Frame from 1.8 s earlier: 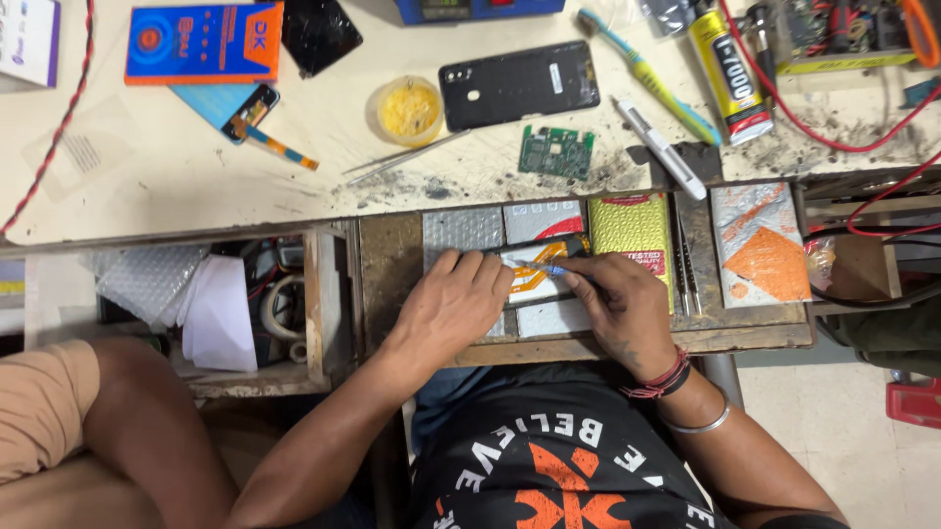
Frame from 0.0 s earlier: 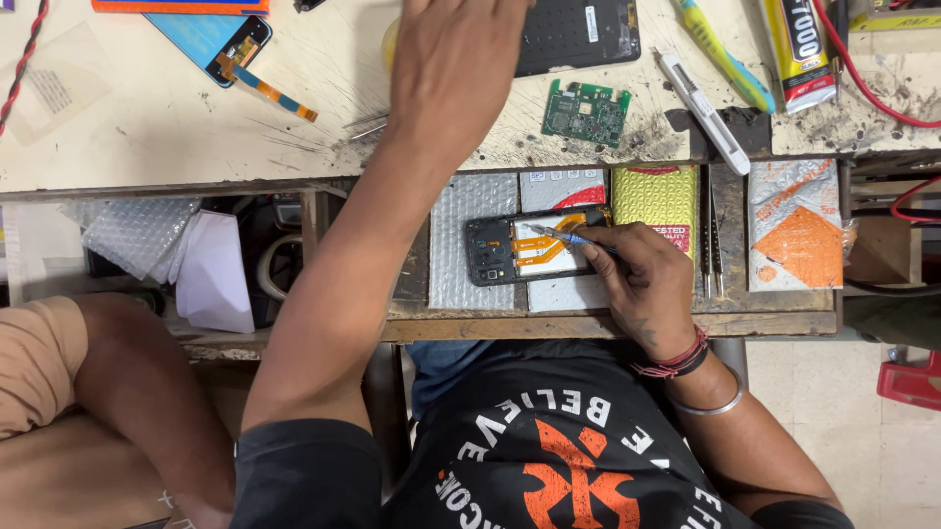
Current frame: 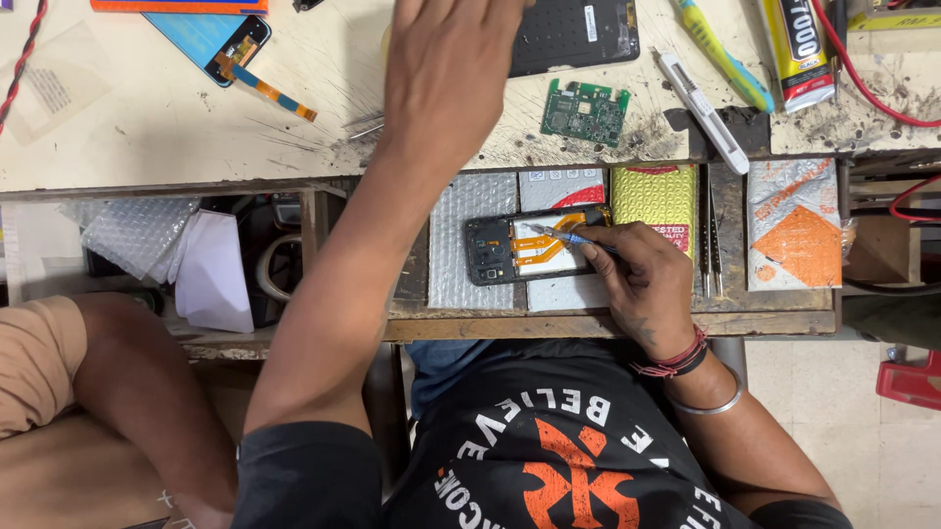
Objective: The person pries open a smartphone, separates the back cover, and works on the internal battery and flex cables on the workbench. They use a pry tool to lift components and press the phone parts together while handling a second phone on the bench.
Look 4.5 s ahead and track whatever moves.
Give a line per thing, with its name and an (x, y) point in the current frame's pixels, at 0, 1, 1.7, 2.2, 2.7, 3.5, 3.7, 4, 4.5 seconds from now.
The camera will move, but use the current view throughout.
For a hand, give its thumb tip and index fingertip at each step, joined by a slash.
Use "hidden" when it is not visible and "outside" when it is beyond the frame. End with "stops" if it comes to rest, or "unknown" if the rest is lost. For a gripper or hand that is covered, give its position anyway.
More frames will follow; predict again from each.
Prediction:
small blue screwdriver: (568, 238) (520, 214) (498, 219) hidden hidden hidden hidden hidden hidden
opened phone with orange flex cables: (538, 244) (527, 246) (525, 246) (516, 248) (483, 258) (486, 258) (485, 259) (492, 262) (507, 255)
right hand: (586, 246)/(584, 230) (547, 228)/(524, 212) (535, 237)/(519, 224) (526, 225)/(516, 214) (503, 237)/(503, 230) (504, 233)/(504, 222) (510, 230)/(505, 220) (507, 230)/(505, 220) (514, 225)/(505, 212)

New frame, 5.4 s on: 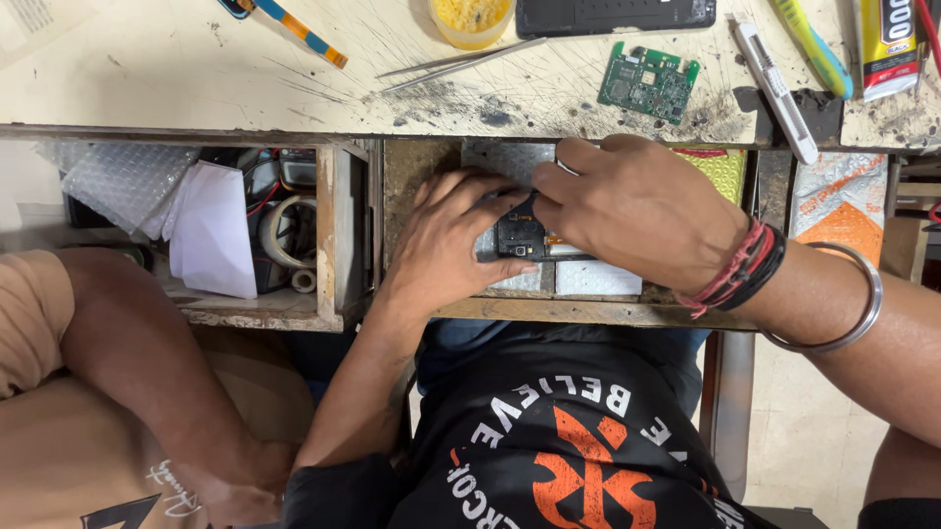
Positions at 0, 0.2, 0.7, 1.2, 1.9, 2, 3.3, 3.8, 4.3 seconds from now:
small blue screwdriver: hidden hidden (612, 220) (630, 221) (629, 221) (628, 220) (553, 205) (517, 193) hidden
opened phone with orange flex cables: (547, 238) (570, 230) (586, 229) (588, 230) (605, 235) (606, 237) (569, 227) (553, 230) (512, 248)
left hand: (528, 270)/(518, 193) (528, 244)/(517, 192) (527, 203)/(533, 200) (539, 208)/(542, 201) (564, 209)/(577, 186) (576, 195)/(587, 174) (521, 278)/(503, 172) (516, 275)/(493, 169) (519, 269)/(482, 177)
right hand: (579, 222)/(571, 213) (603, 215)/(578, 192) (620, 230)/(619, 207) (639, 235)/(640, 213) (642, 236)/(641, 213) (640, 234)/(640, 213) (585, 216)/(569, 198) (558, 210)/(537, 192) (509, 209)/(520, 197)

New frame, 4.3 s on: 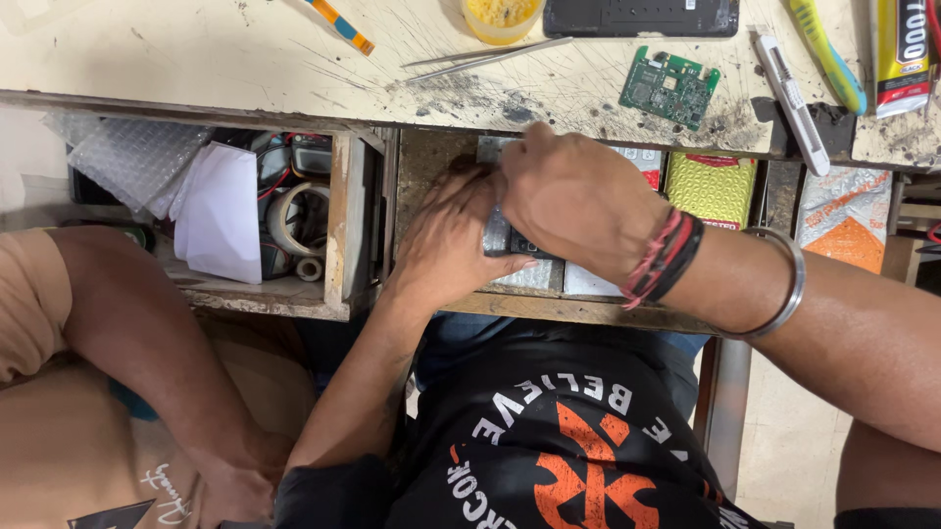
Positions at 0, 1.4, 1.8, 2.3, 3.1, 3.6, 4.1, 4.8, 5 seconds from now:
small blue screwdriver: hidden hidden hidden hidden hidden (588, 218) (616, 227) (636, 223) (638, 225)
opened phone with orange flex cables: (526, 244) (535, 241) (535, 243) (534, 243) (538, 242) (584, 227) (593, 225) stops
left hand: (531, 265)/(500, 171) (530, 270)/(497, 165) (531, 269)/(497, 166) (531, 273)/(495, 163) (534, 273)/(503, 164) (515, 198)/(515, 189) (515, 199)/(522, 187) (534, 188)/(526, 179) (551, 193)/(546, 184)
right hand: (530, 203)/(541, 192) (538, 190)/(542, 180) (534, 203)/(532, 188) (541, 202)/(543, 188) (553, 211)/(546, 200) (621, 234)/(610, 216) (632, 248)/(622, 219) (648, 247)/(640, 216) (652, 247)/(644, 216)

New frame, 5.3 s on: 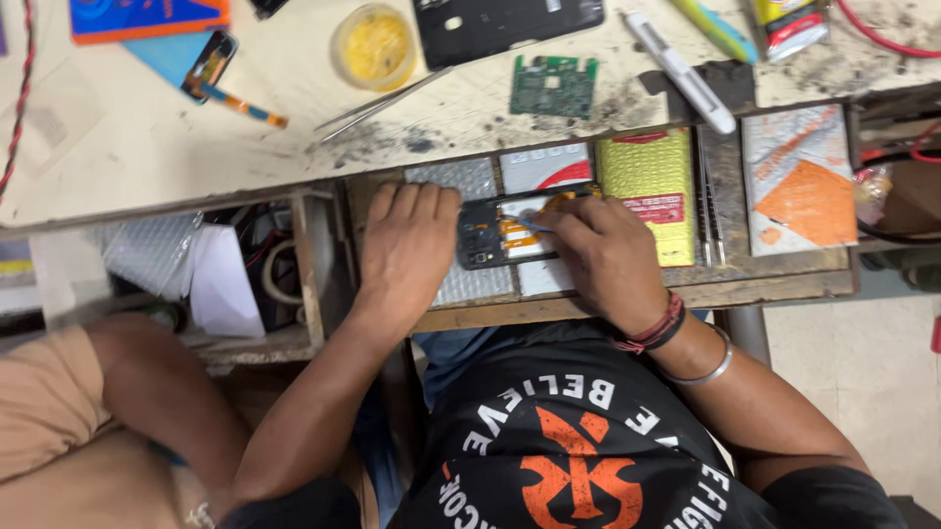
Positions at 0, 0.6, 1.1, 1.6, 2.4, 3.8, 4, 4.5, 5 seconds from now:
small blue screwdriver: (531, 225) (532, 228) (529, 220) (548, 219) (923, 296) (855, 234) hidden hidden hidden
opened phone with orange flex cables: (523, 228) (523, 228) (523, 228) (523, 228) (539, 223) (550, 220) (551, 220) (535, 219) (503, 231)
left hand: (446, 217)/(447, 206) (454, 212)/(456, 194) outside (468, 131)/(451, 81) (501, 233)/(496, 206) (502, 211)/(502, 197) (500, 214)/(500, 199) (478, 222)/(475, 194) (470, 281)/(440, 191)
right hand: (552, 240)/(537, 216) (552, 242)/(532, 215) (552, 239)/(537, 216) (568, 236)/(550, 204) outside/(926, 265) (863, 202)/(838, 191) (848, 172)/(829, 164) (809, 214)/(795, 211) outside

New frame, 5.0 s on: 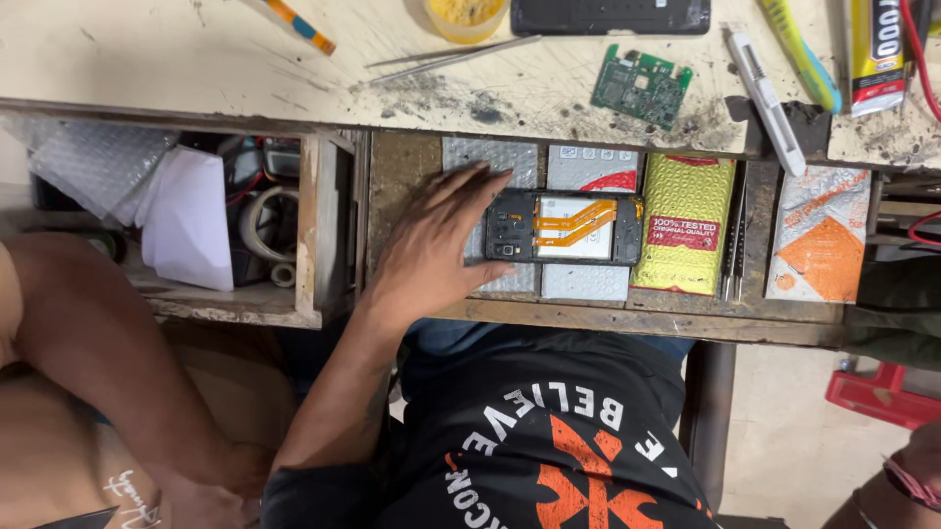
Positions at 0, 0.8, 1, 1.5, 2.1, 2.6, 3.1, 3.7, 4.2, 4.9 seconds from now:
opened phone with orange flex cables: (563, 228) (552, 219) (551, 220) (549, 221) (558, 218) (559, 220) (568, 216) (560, 201) (531, 202) (546, 208)
left hand: (510, 274)/(506, 170) (504, 270)/(499, 184) (503, 267)/(499, 185) (500, 267)/(496, 189) (483, 258)/(493, 191) (489, 253)/(499, 188) (491, 242)/(506, 185) (486, 253)/(494, 188) (489, 261)/(490, 191) (492, 263)/(489, 193)
right hand: (923, 368)/(928, 363) (562, 277)/(525, 246) (553, 279)/(517, 247) (530, 285)/(510, 255) (492, 289)/(497, 274) (500, 295)/(513, 275) (495, 300)/(505, 272) (491, 277)/(487, 258) (505, 269)/(506, 255) (520, 278)/(504, 260)

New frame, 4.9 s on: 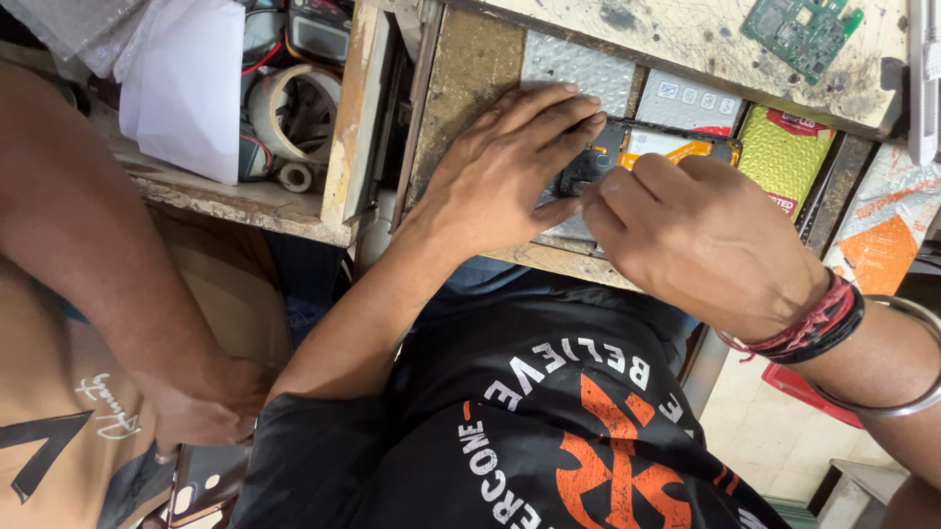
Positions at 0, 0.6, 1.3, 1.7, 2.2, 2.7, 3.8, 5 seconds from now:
small blue screwdriver: hidden (665, 160) (685, 163) (678, 160) (679, 156) (672, 151) (667, 150) (692, 158)
opened phone with orange flex cables: (647, 151) (652, 167) (664, 165) stops
grey bubble wrap pouch: (578, 71) (578, 71) (578, 71) (578, 71) (578, 71) (588, 119) (578, 111) (606, 152)
left hand: (572, 204)/(594, 120) (574, 195)/(579, 178) (578, 191)/(591, 164) (592, 187)/(604, 166) (595, 177)/(608, 161) (592, 171)/(599, 152) (565, 176)/(563, 166) outside
right hand: (634, 227)/(620, 203) (673, 171)/(683, 161) (691, 180)/(698, 161) (695, 187)/(698, 156) (694, 184)/(698, 153) (691, 178)/(695, 155) (692, 184)/(686, 150) (701, 187)/(703, 154)

